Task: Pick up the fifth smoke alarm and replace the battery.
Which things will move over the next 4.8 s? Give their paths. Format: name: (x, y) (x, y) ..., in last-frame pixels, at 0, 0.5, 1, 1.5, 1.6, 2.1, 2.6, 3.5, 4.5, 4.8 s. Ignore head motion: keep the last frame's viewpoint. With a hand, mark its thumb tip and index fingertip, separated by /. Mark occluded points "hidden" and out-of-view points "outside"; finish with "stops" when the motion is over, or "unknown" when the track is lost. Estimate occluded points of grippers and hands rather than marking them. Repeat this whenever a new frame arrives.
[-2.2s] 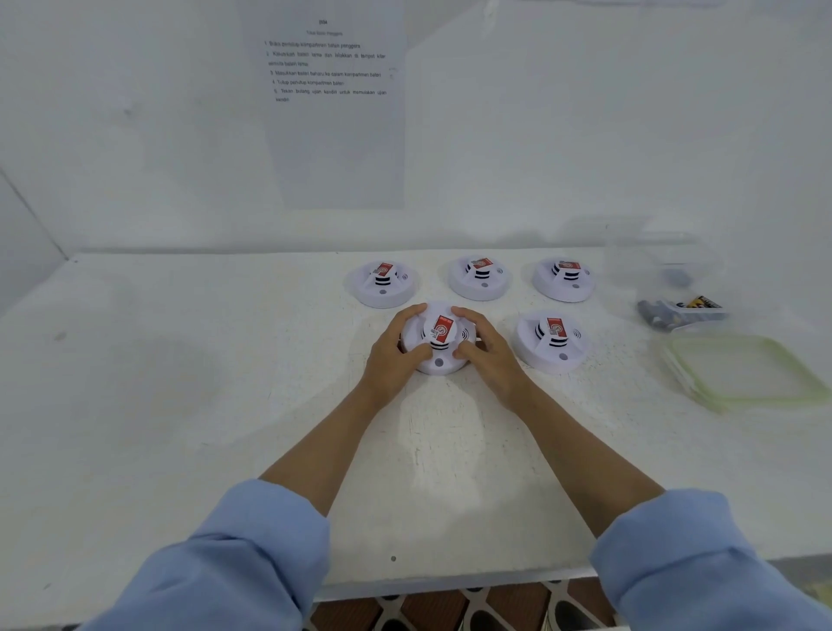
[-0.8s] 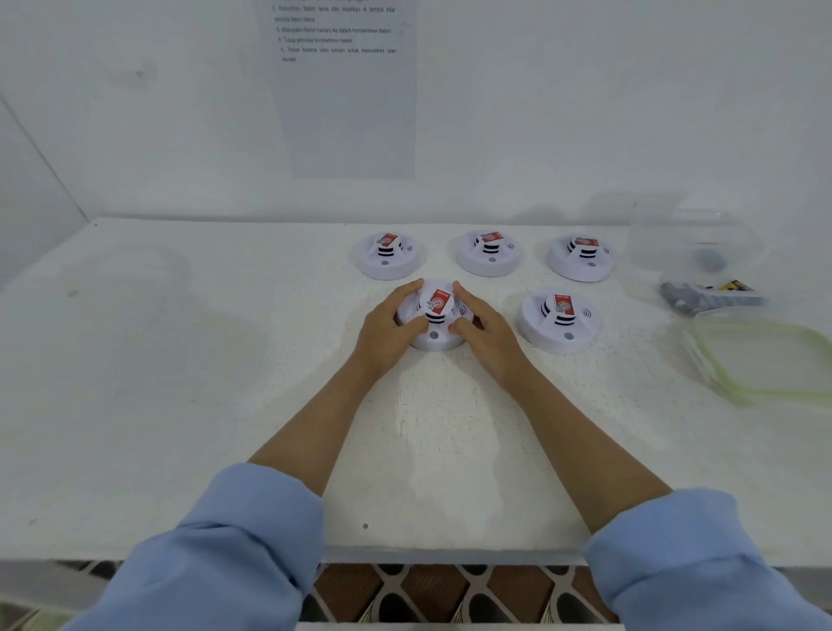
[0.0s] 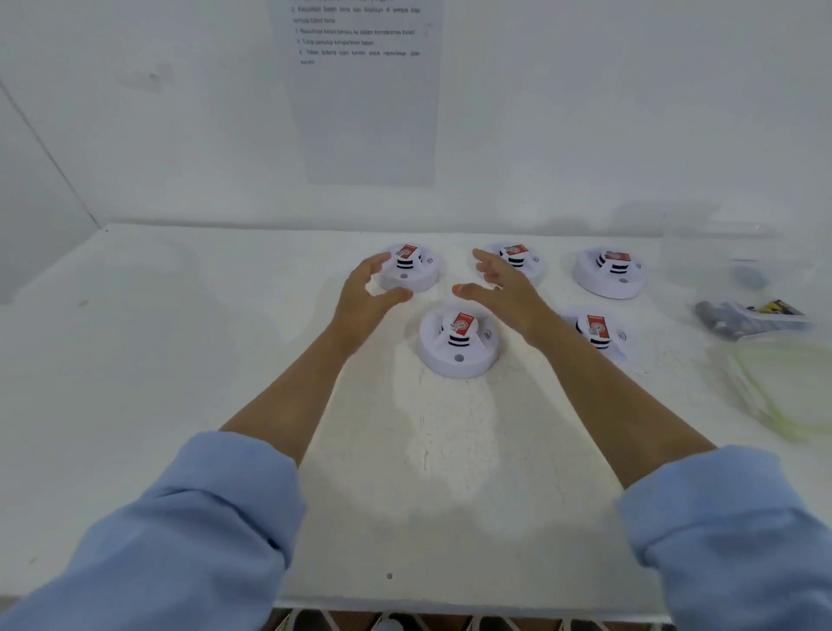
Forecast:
white smoke alarm with red label: (410, 267) (408, 264) (432, 239) (599, 237) (631, 241) (728, 232) (766, 218) (782, 237) (758, 242) (765, 250)
white mounting plate: hidden hidden hidden hidden hidden hidden (759, 219) (775, 236) (753, 242) (775, 243)
left hand: (408, 290)/(392, 254) (402, 295)/(394, 237) (428, 272)/(417, 222) (609, 279)/(569, 215) (644, 285)/(597, 217) (717, 281)/(717, 183) (781, 274)/(742, 186) (792, 286)/(778, 204) (763, 291)/(737, 212) (776, 297)/(751, 218)
right hand: (453, 286)/(470, 251) (408, 298)/(431, 247) (435, 275)/(450, 223) (611, 284)/(606, 219) (644, 288)/(637, 220) (748, 251)/(738, 190) (793, 221)/(760, 212) (782, 263)/(771, 204) (775, 268)/(749, 212) (792, 273)/(771, 217)

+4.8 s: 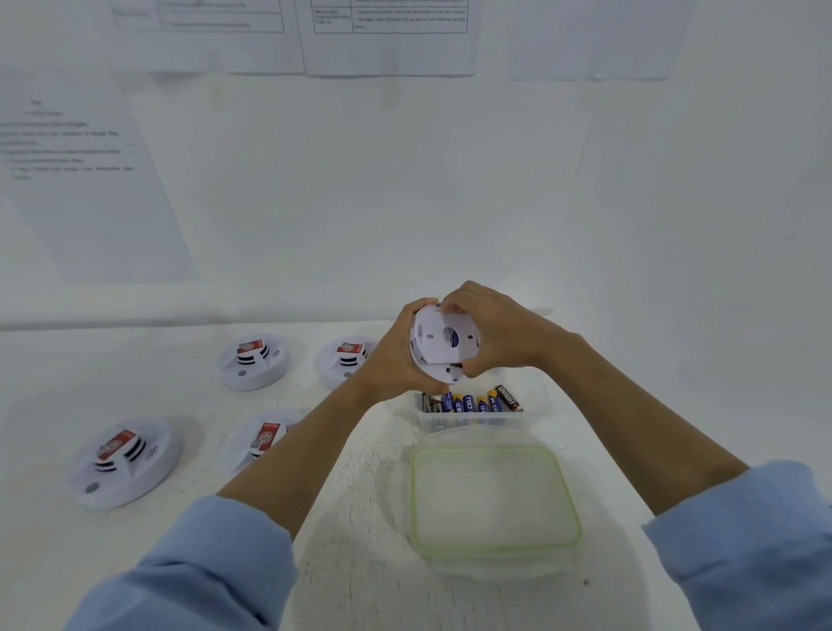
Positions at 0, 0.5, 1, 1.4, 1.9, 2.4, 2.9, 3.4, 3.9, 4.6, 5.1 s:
white smoke alarm with red label: (442, 343) (422, 352) (430, 367) (448, 351) (444, 340) (437, 331) (420, 332) (433, 329) (438, 334) (426, 323) (430, 313)
white mounting plate: (450, 337) (485, 422) (484, 482) stops
blue and yellow battery: hidden (447, 353) (457, 370) (475, 353) (469, 340) (460, 335) (466, 376) hidden hidden hidden hidden
blue and yellow battery: hidden (436, 352) (445, 368) (464, 353) (459, 340) (450, 335) (439, 335) (451, 332) (459, 335) hidden hidden
left hand: (449, 392)/(438, 311) (429, 411)/(410, 324) (436, 425)/(422, 332) (458, 410)/(441, 318) (454, 394)/(438, 310) (447, 381)/(430, 299) (427, 381)/(412, 301) (444, 379)/(422, 298) (447, 382)/(432, 302) (438, 371)/(416, 295) (441, 358)/(418, 287)
right hand: (458, 368)/(443, 312) (516, 456)/(477, 399) (485, 429)/(475, 398) (464, 379)/(457, 333) (459, 358)/(453, 319) (451, 353)/(445, 313) (468, 401)/(458, 353) (440, 328)/(452, 317) (450, 324)/(469, 319) (482, 346)/(480, 345) (490, 333)/(487, 329)

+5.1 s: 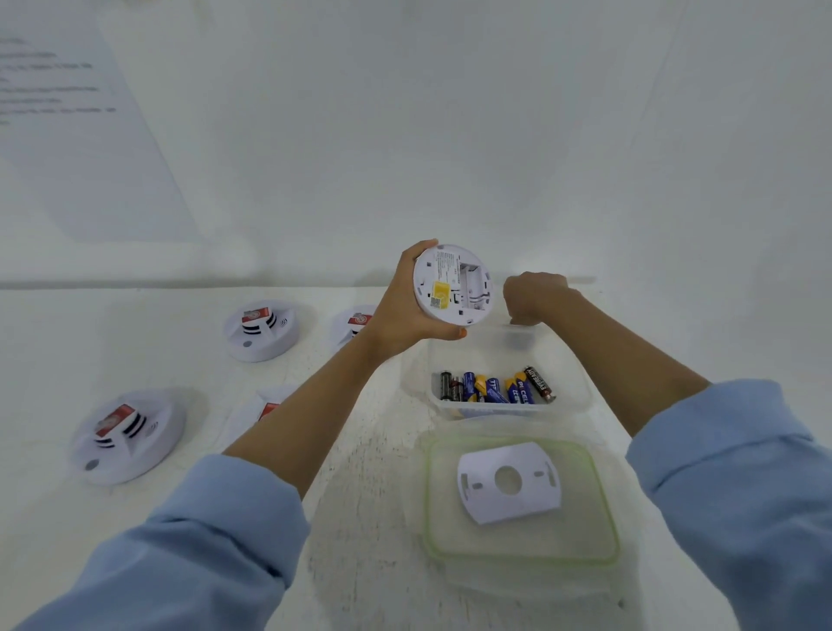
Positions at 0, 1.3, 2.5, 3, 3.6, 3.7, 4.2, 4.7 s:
white smoke alarm with red label: (452, 285) (459, 288) (455, 274) (457, 280) (448, 290) (446, 297) (426, 345) (414, 396)
black battery: hidden (475, 284) (467, 273) (469, 279) (462, 289) (460, 296) (441, 345) (431, 396)
black and red battery: hidden hidden hidden hidden (478, 286) (474, 293) (456, 346) (447, 399)
left hand: (463, 339)/(440, 254) (477, 344)/(448, 252) (467, 324)/(443, 243) (468, 336)/(443, 247) (463, 353)/(434, 257) (460, 359)/(431, 260) (445, 417)/(412, 304) (438, 484)/(397, 346)
right hand: (521, 307)/(518, 301) (480, 301)/(469, 281) (518, 308)/(512, 301) (483, 272)/(490, 255) (471, 281)/(478, 249) (473, 287)/(470, 257) (463, 338)/(457, 307) (510, 528)/(479, 440)

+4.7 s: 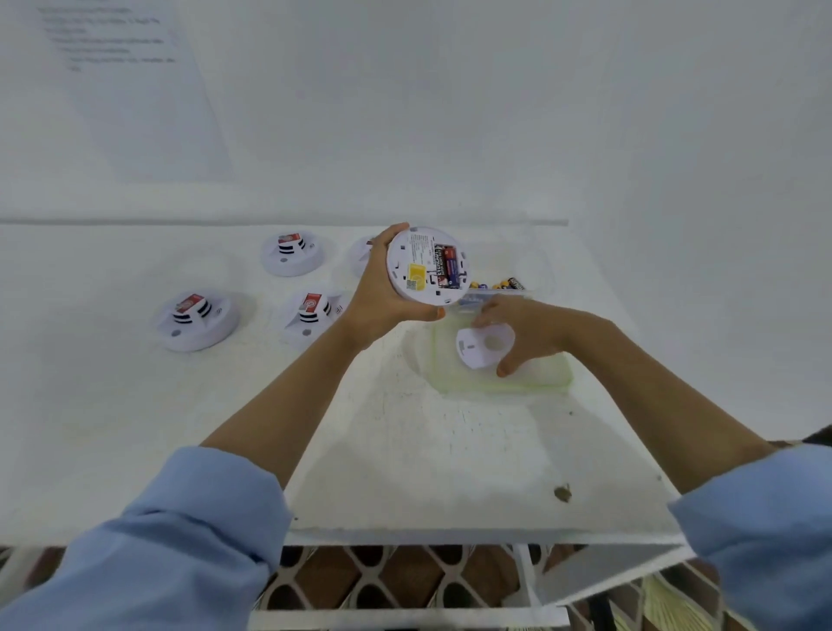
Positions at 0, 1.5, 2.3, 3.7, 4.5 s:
white smoke alarm with red label: (428, 265) (451, 216) (428, 227) (185, 235) (192, 239)
white mounting plate: (486, 345) (454, 214) hidden hidden hidden
left hand: (446, 319)/(413, 236) (464, 258)/(444, 189) (455, 271)/(425, 181) (177, 251)/(177, 215) (184, 252)/(182, 217)
right hand: (495, 372)/(473, 320) (452, 233)/(440, 194) (413, 237)/(421, 205) (174, 254)/(202, 214) (185, 259)/(213, 220)

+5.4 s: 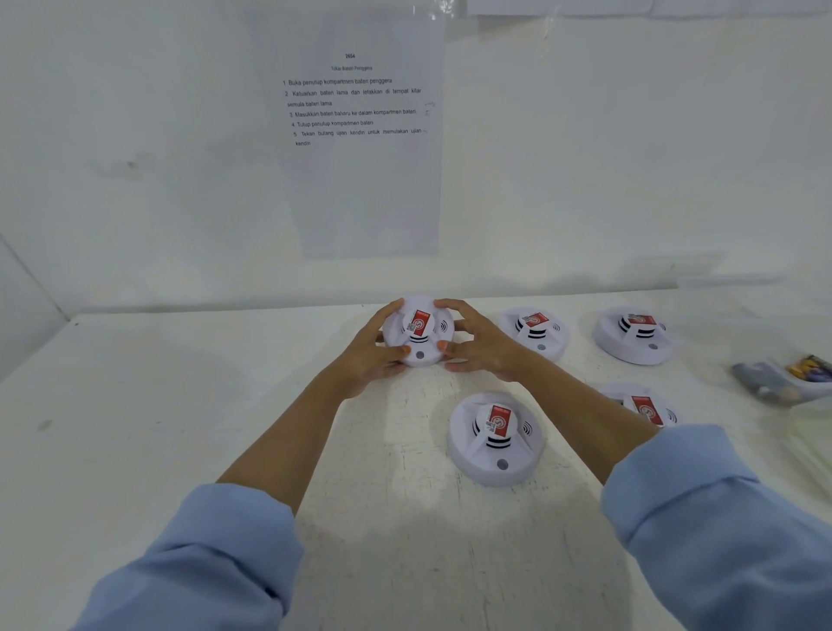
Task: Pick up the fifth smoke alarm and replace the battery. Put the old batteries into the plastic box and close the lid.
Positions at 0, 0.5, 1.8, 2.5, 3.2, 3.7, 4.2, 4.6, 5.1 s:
left hand: (415, 347)/(406, 304) (415, 345)/(406, 303) (415, 346)/(404, 303) (415, 345)/(405, 305) (411, 345)/(400, 306) (410, 340)/(400, 317) (425, 320)/(428, 321) (543, 320)/(529, 301) (764, 366)/(739, 336)
right hand: (434, 345)/(431, 310) (435, 345)/(432, 309) (435, 345)/(432, 309) (434, 343)/(431, 308) (435, 350)/(431, 312) (429, 344)/(429, 316) (459, 322)/(455, 308) (578, 319)/(568, 295) (818, 360)/(783, 333)

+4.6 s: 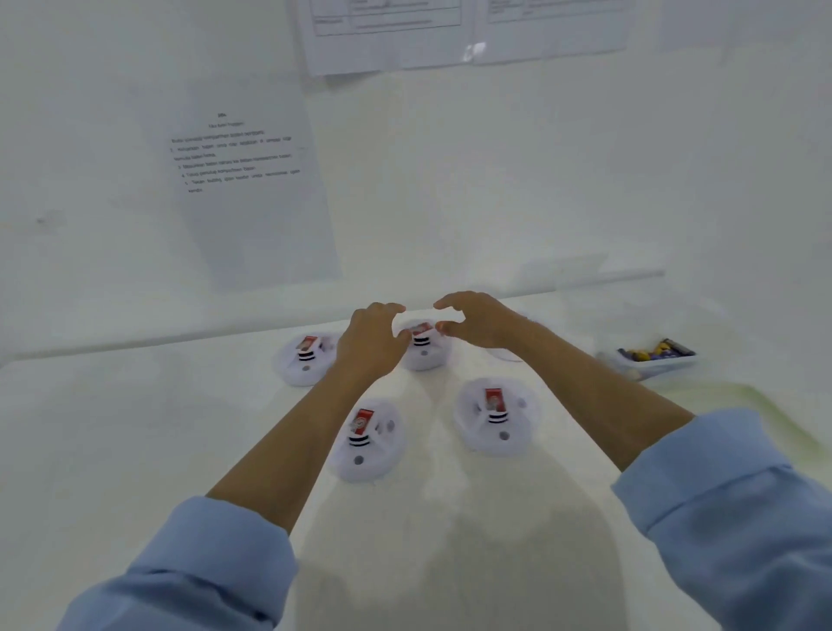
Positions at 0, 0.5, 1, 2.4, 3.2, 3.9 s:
clear lid with green rim: (741, 419) (741, 419) (741, 419) (642, 263) (597, 284) (595, 284)
left hand: (408, 327)/(402, 312) (594, 351)/(580, 327) (609, 424)/(642, 416) (621, 262)/(616, 267) (568, 288)/(542, 288) (559, 278)/(527, 278)
right hand: (436, 323)/(435, 303) (636, 341)/(615, 320) (805, 373)/(748, 379) (712, 246)/(718, 248) (648, 270)/(660, 268) (650, 269)/(646, 275)

